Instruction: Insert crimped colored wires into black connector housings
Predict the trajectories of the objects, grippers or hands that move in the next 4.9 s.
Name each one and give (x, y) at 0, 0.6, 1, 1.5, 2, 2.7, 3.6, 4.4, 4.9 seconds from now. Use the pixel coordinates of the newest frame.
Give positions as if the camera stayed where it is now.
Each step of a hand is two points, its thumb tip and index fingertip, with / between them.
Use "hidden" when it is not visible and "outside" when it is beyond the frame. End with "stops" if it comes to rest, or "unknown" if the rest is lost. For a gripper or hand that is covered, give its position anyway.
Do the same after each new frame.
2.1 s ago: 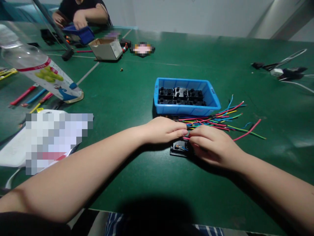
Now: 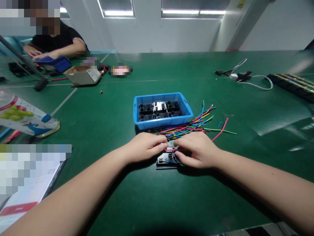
blue plastic bin of black connectors: (162, 111) (162, 111) (162, 111) (162, 111) (162, 111) (162, 111) (161, 109) (161, 103) (161, 103)
bundle of crimped colored wires: (184, 129) (174, 133) (174, 132) (173, 133) (174, 133) (175, 133) (175, 133) (174, 130) (173, 129)
left hand: (168, 146)/(163, 151) (159, 132)/(158, 131) (157, 136)/(158, 131) (158, 133)/(156, 131) (159, 132)/(157, 130) (166, 141)/(167, 135) (151, 126)/(154, 124) (161, 132)/(161, 128) (152, 127)/(157, 125)
right hand: (176, 153)/(177, 152) (182, 136)/(176, 131) (185, 135)/(177, 132) (182, 136)/(177, 134) (184, 135)/(177, 131) (180, 134)/(178, 134) (182, 131)/(180, 119) (177, 140)/(175, 139) (177, 141)/(175, 140)

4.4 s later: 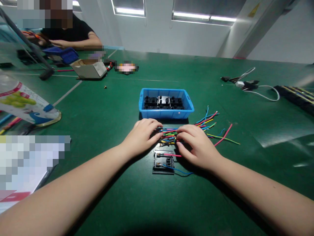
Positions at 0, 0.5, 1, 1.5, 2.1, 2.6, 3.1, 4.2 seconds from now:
left hand: (162, 134)/(162, 129) (154, 128)/(159, 126) (164, 139)/(164, 130) (154, 127)/(154, 128) (156, 129)/(159, 126) (159, 134)/(161, 134) (159, 137)/(165, 131) (166, 142)/(165, 133)
right hand: (179, 143)/(176, 142) (178, 145)/(176, 143) (175, 148)/(168, 142) (181, 140)/(179, 139) (189, 137)/(179, 134) (187, 136)/(179, 134) (184, 137)/(179, 132) (177, 144)/(171, 142)

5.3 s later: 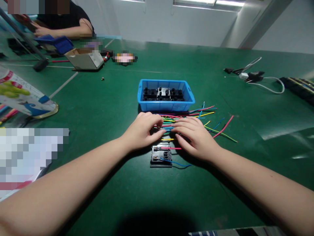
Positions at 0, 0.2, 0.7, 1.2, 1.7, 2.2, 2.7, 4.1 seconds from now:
left hand: (164, 131)/(160, 129) (166, 133)/(160, 130) (162, 133)/(161, 129) (162, 131)/(164, 128) (162, 132)/(163, 128) (163, 133)/(163, 129) (162, 132)/(168, 128) (159, 132)/(164, 127)
right hand: (177, 136)/(171, 134) (177, 136)/(172, 134) (176, 136)/(172, 134) (176, 135)/(172, 134) (180, 131)/(178, 134) (180, 131)/(178, 131) (179, 133)/(173, 130) (178, 134)/(174, 127)

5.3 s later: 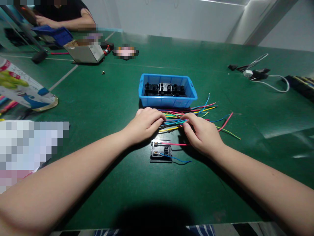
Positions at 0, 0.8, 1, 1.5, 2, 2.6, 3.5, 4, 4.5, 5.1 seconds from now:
left hand: (163, 121)/(165, 122) (149, 118)/(154, 116) (150, 119)/(156, 118) (146, 118)/(153, 113) (146, 116)/(152, 113) (154, 120)/(160, 117) (157, 119)/(162, 118) (158, 116)/(162, 116) stops

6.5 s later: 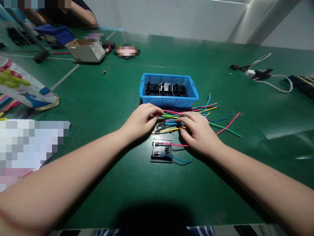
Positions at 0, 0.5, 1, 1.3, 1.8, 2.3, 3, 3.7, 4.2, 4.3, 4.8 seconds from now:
bundle of crimped colored wires: (177, 119) (176, 118) (176, 119) (177, 119) (177, 118) (183, 113) (181, 118) (185, 116) (182, 114) (182, 115) (180, 116)
green-yellow crimped wire: hidden hidden hidden hidden hidden (178, 111) (174, 120) (181, 122) (176, 123) stops
left hand: (158, 117)/(163, 116) (159, 117)/(163, 115) (159, 119)/(163, 115) (159, 120)/(163, 117) (161, 120)/(162, 119) (158, 112)/(158, 113) (146, 108)/(143, 108) (164, 120)/(164, 120) (164, 122)/(165, 122) (165, 122)/(167, 122) (166, 125)/(168, 125)
right hand: (181, 129)/(176, 122) (181, 129)/(175, 122) (181, 128)/(176, 123) (182, 128)/(176, 123) (181, 129)/(176, 129) (183, 127)/(178, 127) (186, 124)/(183, 115) (188, 125)/(187, 124) (186, 129)/(178, 127) (185, 130)/(177, 127) (187, 129)/(179, 125)

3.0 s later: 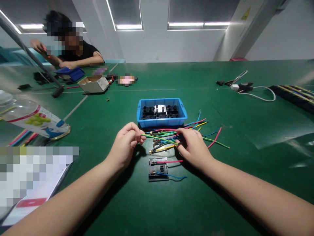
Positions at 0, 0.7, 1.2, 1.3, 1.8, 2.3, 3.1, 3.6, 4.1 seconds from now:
green-yellow crimped wire: (166, 140) (173, 141) (169, 143) (169, 143) (169, 143) (167, 135) (167, 135) (170, 138) (171, 144)
left hand: (141, 134)/(139, 134) (157, 141)/(158, 141) (158, 142)/(159, 142) (159, 143)/(160, 142) (160, 145)/(162, 145) (149, 135)/(152, 131) (143, 129)/(145, 134) stops
right hand: (178, 142)/(175, 134) (179, 143)/(179, 142) (177, 147)/(171, 145) (177, 148)/(170, 146) (179, 147)/(172, 143) (176, 145)/(171, 141) (177, 142)/(174, 135) (180, 139)/(175, 139) (175, 148)/(171, 144)

